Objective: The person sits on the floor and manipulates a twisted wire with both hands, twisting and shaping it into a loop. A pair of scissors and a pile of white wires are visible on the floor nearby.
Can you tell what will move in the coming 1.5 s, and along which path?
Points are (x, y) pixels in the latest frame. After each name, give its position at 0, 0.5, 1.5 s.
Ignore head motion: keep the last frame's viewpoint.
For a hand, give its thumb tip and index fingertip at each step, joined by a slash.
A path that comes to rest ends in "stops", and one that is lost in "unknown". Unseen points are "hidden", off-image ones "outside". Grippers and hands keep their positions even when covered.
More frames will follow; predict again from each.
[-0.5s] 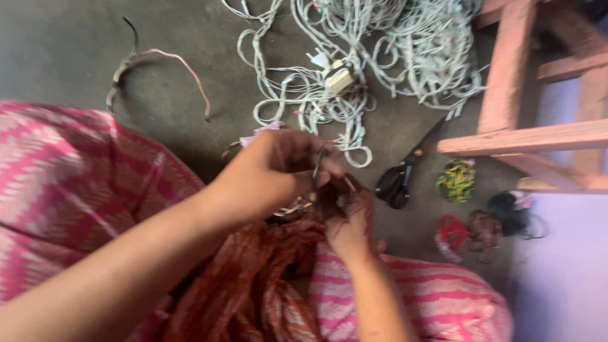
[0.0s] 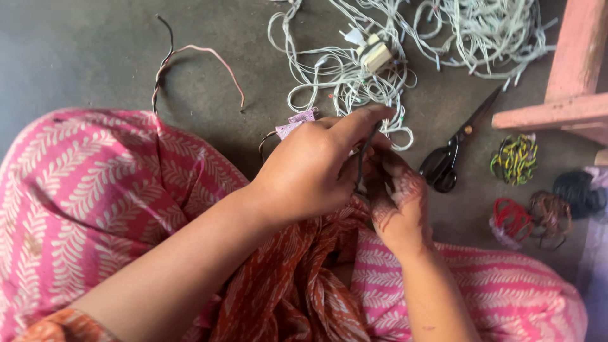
dark twisted wire bundle: (361, 166) (355, 176) (366, 199)
left hand: (353, 156)/(390, 103) (353, 156)/(380, 118) (381, 199)/(384, 183)
right hand: (366, 179)/(367, 151) (368, 179)/(367, 166) (384, 171)/(386, 162)

